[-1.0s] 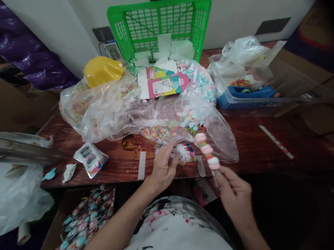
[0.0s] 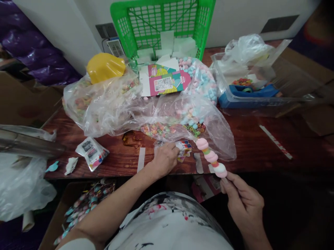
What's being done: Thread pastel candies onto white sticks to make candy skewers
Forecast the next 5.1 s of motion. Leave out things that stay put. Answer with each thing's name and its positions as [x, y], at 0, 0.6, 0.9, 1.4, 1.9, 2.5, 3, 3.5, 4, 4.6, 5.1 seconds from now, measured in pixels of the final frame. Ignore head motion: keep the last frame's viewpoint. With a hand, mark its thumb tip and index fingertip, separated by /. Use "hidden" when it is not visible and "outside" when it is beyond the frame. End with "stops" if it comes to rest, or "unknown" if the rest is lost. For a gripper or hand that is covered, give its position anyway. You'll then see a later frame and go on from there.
pastel candy skewer: [211, 158] [211, 157] [203, 158] [204, 158] [198, 159] [190, 158] [188, 155] [190, 163] [186, 165] [182, 174] [177, 173]
clear printed candy wrapper: [182, 149] [181, 151] [178, 151] [178, 151] [178, 151] [179, 153] [180, 152] [178, 162] [177, 166] [180, 174] [178, 172]
left hand: [175, 154]/[176, 155] [174, 152]/[174, 155] [172, 152]/[175, 154] [173, 153]/[173, 155] [174, 155]/[175, 157] [175, 157]/[176, 159] [177, 156]/[180, 154] [185, 168]/[177, 163] [189, 182]/[184, 172] [192, 204]/[185, 184] [195, 192]/[194, 178]
right hand: [224, 181]/[219, 173] [223, 179]/[218, 172] [223, 176]/[216, 168] [231, 169]/[219, 164] [231, 163]/[220, 161] [218, 161]/[207, 158] [216, 159]/[206, 157] [218, 164]/[211, 169] [208, 166]/[204, 167] [208, 171]/[204, 176] [201, 166]/[195, 171]

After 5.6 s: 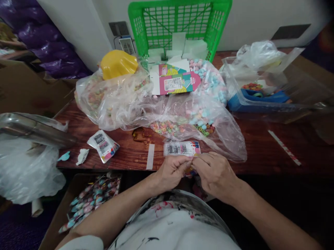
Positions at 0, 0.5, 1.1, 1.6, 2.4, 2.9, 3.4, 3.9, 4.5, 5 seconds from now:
pastel candy skewer: [189, 172] [179, 167] [186, 174] [176, 178] [137, 192] [124, 171] [117, 179] [125, 173] [163, 149] [169, 178]
clear printed candy wrapper: [189, 172] [179, 168] [186, 176] [175, 179] [136, 193] [123, 173] [116, 181] [124, 175] [163, 149] [168, 178]
gold twist tie: hidden hidden hidden hidden hidden hidden hidden [145, 136] [168, 144] [179, 164]
left hand: [194, 163]/[193, 172] [179, 150]/[184, 144] [188, 159]/[187, 168] [185, 161]/[184, 168] [159, 172]/[157, 180] [130, 166]/[133, 175] [123, 161]/[126, 167] [130, 156]/[134, 162] [164, 146]/[170, 151] [183, 170]/[182, 175]
right hand: [200, 163]/[197, 170] [186, 154]/[181, 155] [192, 156]/[185, 155] [187, 154]/[186, 157] [163, 164]/[157, 165] [145, 151]/[141, 151] [148, 135]/[147, 139] [147, 136]/[145, 141] [171, 147]/[169, 154] [185, 169]/[187, 174]

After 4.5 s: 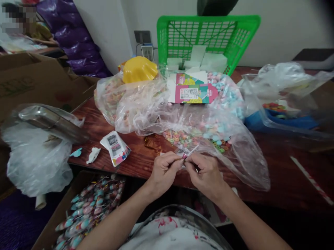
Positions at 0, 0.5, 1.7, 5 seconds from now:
pastel candy skewer: [181, 162] [186, 197] [217, 163] hidden
clear printed candy wrapper: [181, 162] [185, 198] [217, 163] hidden
gold twist tie: [186, 158] [198, 183] [223, 152] hidden
left hand: [183, 160]/[187, 165] [203, 192]/[200, 196] [209, 183]/[217, 172] unknown
right hand: [189, 161]/[187, 169] [206, 191]/[207, 197] [226, 154]/[224, 161] [262, 203]/[258, 205]

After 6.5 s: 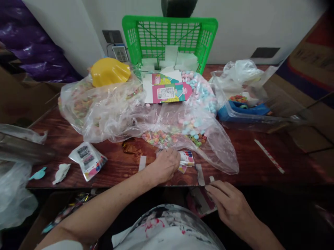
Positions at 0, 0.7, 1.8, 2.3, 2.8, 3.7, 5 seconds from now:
clear printed candy wrapper: [181, 160] [181, 157] hidden [162, 158] [158, 164] [160, 160] hidden
left hand: [173, 165]/[177, 161] [176, 158]/[179, 158] unknown
right hand: [216, 193]/[204, 190] [214, 195]/[205, 195] [234, 156]/[239, 152] [238, 161]/[235, 160] unknown

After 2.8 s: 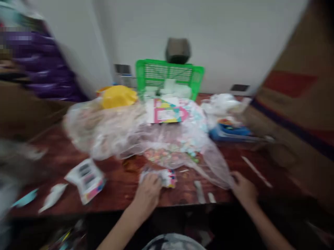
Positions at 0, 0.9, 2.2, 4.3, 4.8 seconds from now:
large clear bag of pastel candies: [178, 140] [178, 140] [178, 140] [179, 127] [180, 141]
left hand: [159, 186]/[165, 185] [157, 186]/[164, 183] [165, 114]/[167, 113] unknown

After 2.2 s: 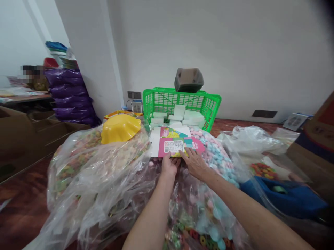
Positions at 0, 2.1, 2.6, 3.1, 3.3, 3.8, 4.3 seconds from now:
large clear bag of pastel candies: [190, 191] [191, 174] [193, 196] [198, 201] [199, 203] [194, 209] [192, 218]
right hand: [188, 161]/[180, 151] [196, 184]/[196, 187] [202, 180]/[195, 177] outside/[192, 240] outside outside outside

